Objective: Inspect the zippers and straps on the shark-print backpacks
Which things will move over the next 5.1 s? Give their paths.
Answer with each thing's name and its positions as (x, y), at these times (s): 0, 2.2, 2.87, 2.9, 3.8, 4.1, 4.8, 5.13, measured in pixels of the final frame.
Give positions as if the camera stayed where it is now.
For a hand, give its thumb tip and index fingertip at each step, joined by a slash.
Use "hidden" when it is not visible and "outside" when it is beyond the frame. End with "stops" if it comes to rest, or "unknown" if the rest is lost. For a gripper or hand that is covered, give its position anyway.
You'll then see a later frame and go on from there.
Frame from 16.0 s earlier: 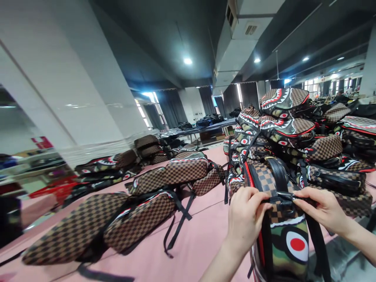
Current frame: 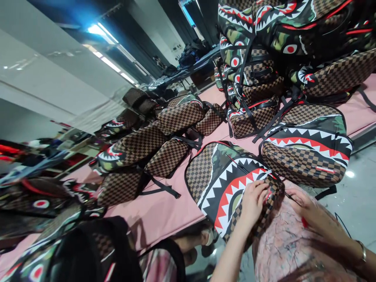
left hand: (266, 191)/(270, 185) (255, 208)/(259, 212) (266, 226)/(252, 205) (264, 224)/(250, 204) (258, 227)/(251, 204) (258, 226)/(252, 203) (260, 224)/(252, 204) (261, 223)/(252, 204)
right hand: (291, 202)/(285, 196) (271, 214)/(271, 223) (284, 188)/(277, 185) (284, 188)/(276, 185) (271, 193)/(265, 195) (273, 193)/(264, 197) (277, 182)/(277, 182) (275, 181)/(277, 181)

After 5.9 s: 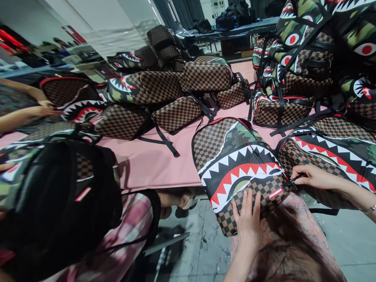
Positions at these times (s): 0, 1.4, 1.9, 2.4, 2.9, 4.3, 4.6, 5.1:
checkered shark-print backpack with red lining: (240, 174) (240, 174) (210, 167) (238, 176) stops
left hand: (257, 216)/(259, 194) (266, 214)/(260, 192) (192, 190)/(189, 178) unknown
right hand: (294, 182)/(293, 182) (284, 183)/(282, 182) (325, 176)/(321, 171) (271, 200)/(269, 192) (263, 209)/(261, 200) (248, 201)/(245, 201) (245, 201)/(241, 200) (231, 192)/(230, 190)

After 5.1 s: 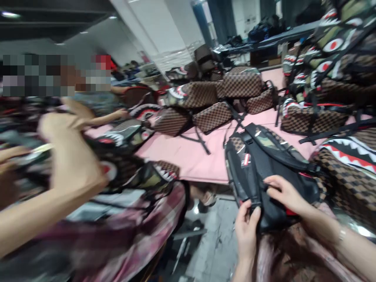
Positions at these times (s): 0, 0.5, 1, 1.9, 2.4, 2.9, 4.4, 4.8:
left hand: (255, 211)/(252, 204) (259, 203)/(254, 196) (235, 201)/(240, 199) (238, 201)/(243, 200) (257, 243)/(245, 217) (223, 233)/(233, 231) (302, 222)/(304, 221) (292, 217)/(290, 213)
right hand: (263, 190)/(261, 188) (259, 187)/(261, 187) (262, 197)/(256, 194) (256, 196)/(250, 192) (257, 178)/(261, 182) (266, 183)/(267, 181) (293, 199)/(300, 207) (308, 205)/(302, 198)

